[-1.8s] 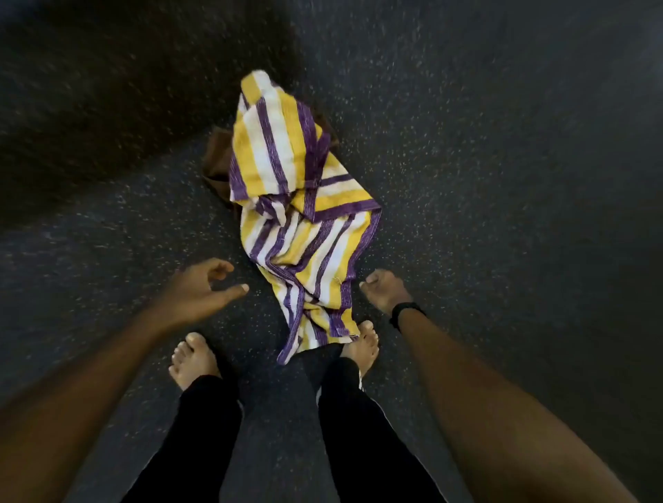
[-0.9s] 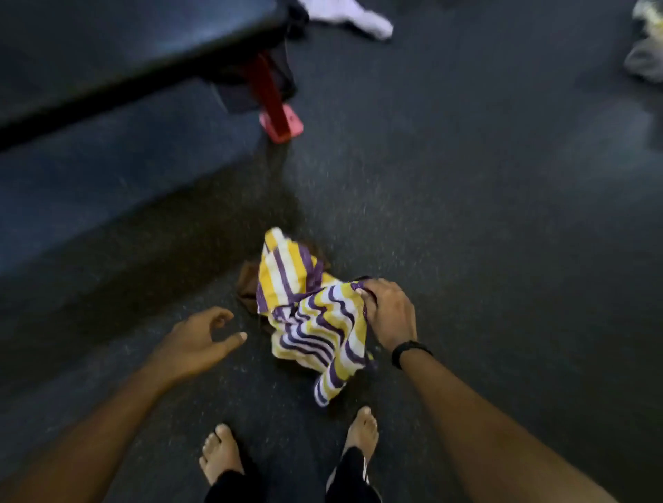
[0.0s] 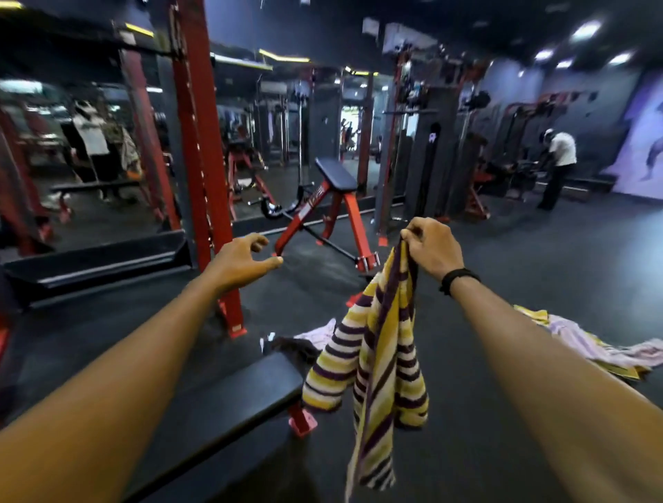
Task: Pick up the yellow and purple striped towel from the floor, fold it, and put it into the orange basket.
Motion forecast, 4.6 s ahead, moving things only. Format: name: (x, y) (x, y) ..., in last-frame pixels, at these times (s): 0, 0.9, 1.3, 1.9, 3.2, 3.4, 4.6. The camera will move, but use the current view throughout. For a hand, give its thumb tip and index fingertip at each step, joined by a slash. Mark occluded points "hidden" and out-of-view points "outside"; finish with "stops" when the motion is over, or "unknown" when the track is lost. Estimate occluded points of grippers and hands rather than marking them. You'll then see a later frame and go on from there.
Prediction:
yellow and purple striped towel: (375, 358) (578, 431) outside hidden hidden hidden hidden
left hand: (281, 260)/(268, 244) (485, 243)/(471, 221) outside outside unknown
right hand: (405, 230)/(406, 237) outside outside unknown

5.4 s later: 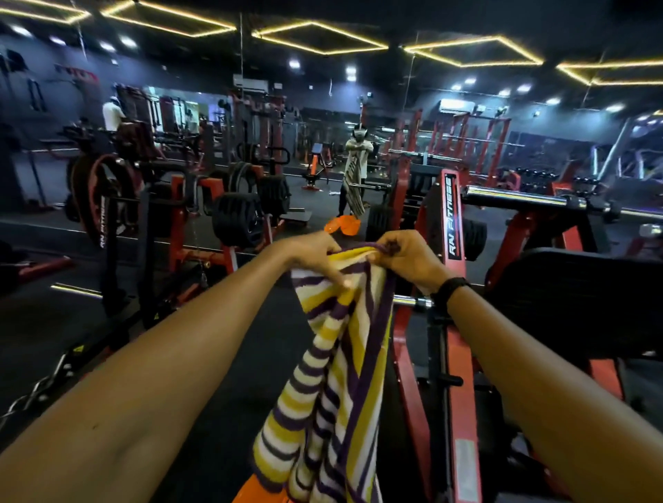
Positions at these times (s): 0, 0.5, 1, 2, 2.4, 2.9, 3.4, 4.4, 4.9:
yellow and purple striped towel: (337, 379) (345, 354) (324, 343) (314, 341) (308, 336) (296, 322) (288, 319) (315, 330) (326, 315)
left hand: (351, 282)/(335, 274) (358, 237)/(345, 219) (318, 316)/(323, 303) (321, 227)/(322, 219) (321, 214)/(329, 212) (275, 210)/(270, 211) (260, 204)/(267, 196) (277, 216)/(271, 215) (303, 266)/(304, 258)
right hand: (368, 262)/(375, 259) (345, 249)/(347, 244) (357, 197)/(355, 198) (329, 247)/(347, 249) (363, 253)/(368, 258) (361, 257)/(378, 268) (370, 265)/(382, 274) (400, 234)/(404, 232) (372, 262)/(366, 251)

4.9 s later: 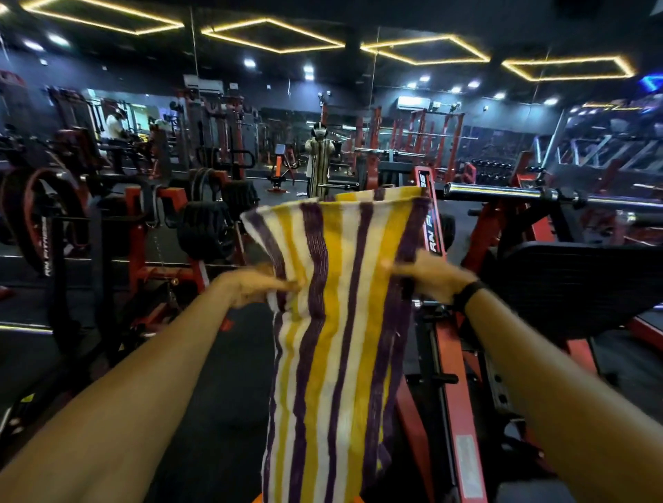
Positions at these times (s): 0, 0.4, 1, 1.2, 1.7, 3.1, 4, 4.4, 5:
yellow and purple striped towel: (337, 342) (322, 367) (322, 360) (325, 380) (315, 360) (335, 358) (321, 317) (320, 307) (329, 327)
left hand: (309, 291)/(304, 278) (293, 307)/(295, 302) (288, 300)/(290, 295) (289, 280)/(289, 281) (284, 253)/(283, 256) (286, 267)/(276, 262) (269, 247)/(275, 253) (272, 259)/(255, 235) (281, 287)/(266, 287)
right hand: (382, 277)/(373, 265) (376, 299)/(371, 294) (379, 285)/(368, 277) (384, 282)/(374, 277) (381, 285)/(372, 281) (407, 270)/(412, 270) (368, 266)/(364, 262) (374, 260)/(391, 245) (391, 289)/(401, 287)

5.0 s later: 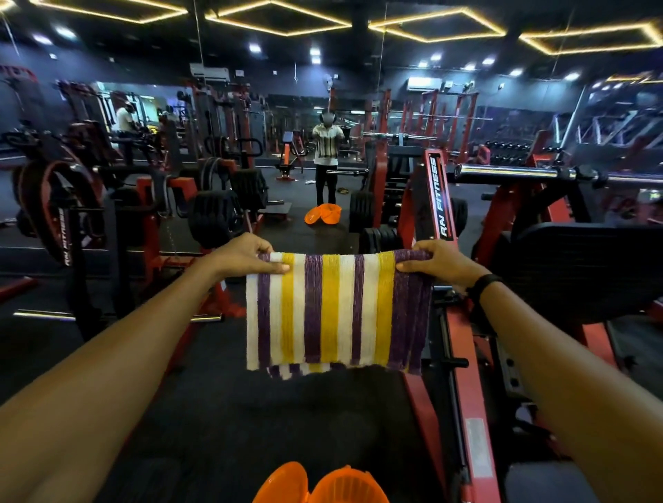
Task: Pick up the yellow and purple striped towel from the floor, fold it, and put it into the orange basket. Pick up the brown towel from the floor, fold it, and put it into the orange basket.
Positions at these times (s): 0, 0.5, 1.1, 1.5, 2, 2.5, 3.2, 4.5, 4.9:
yellow and purple striped towel: (337, 309) (357, 311) (357, 288) (338, 285) (338, 369) outside outside hidden hidden
left hand: (288, 270)/(273, 271) (338, 231)/(334, 232) (352, 222)/(337, 228) (297, 230)/(290, 243) (291, 341)/(281, 340) (304, 491)/(299, 486) outside (386, 234)/(365, 212) (496, 251)/(474, 228)
right hand: (399, 271)/(409, 269) (342, 257)/(345, 238) (365, 298)/(354, 267) (388, 301)/(381, 291) (365, 369)/(362, 356) (378, 499)/(378, 488) outside (459, 227)/(470, 217) (599, 255)/(622, 244)

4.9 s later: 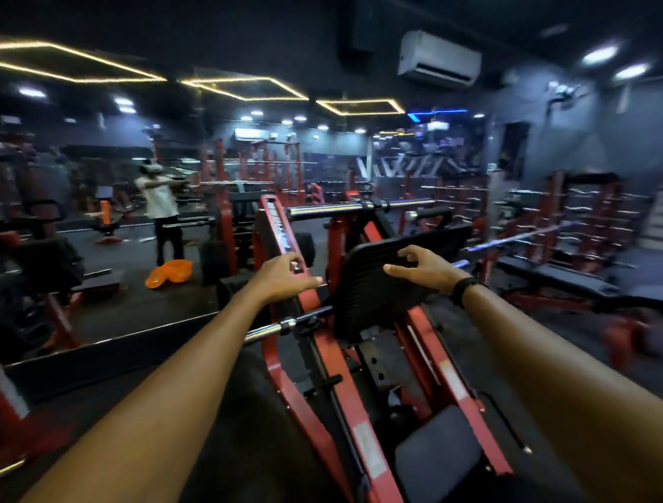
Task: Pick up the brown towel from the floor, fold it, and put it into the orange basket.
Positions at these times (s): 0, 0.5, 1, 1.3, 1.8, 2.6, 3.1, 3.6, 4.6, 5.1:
left hand: (322, 282)/(304, 266) (634, 385)/(593, 338) unknown
right hand: (384, 267)/(397, 255) outside unknown

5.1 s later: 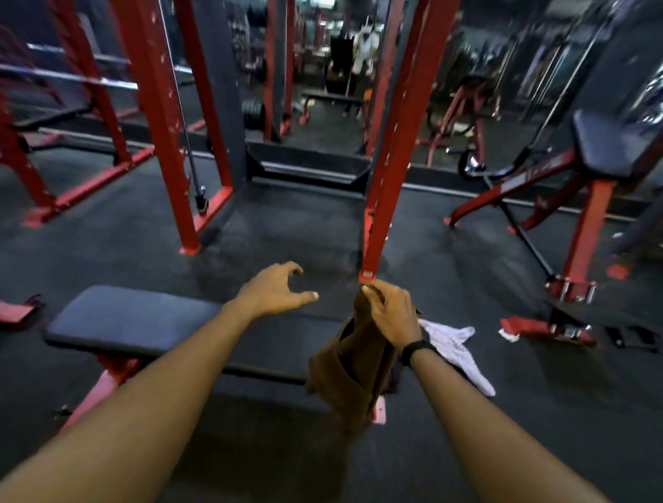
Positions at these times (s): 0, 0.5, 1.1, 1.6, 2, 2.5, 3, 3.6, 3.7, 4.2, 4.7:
brown towel: (352, 368) (461, 338) hidden hidden hidden hidden hidden hidden hidden hidden hidden
left hand: (318, 291)/(302, 266) (404, 165)/(384, 127) unknown
right hand: (370, 286)/(365, 287) (581, 141)/(570, 157) unknown

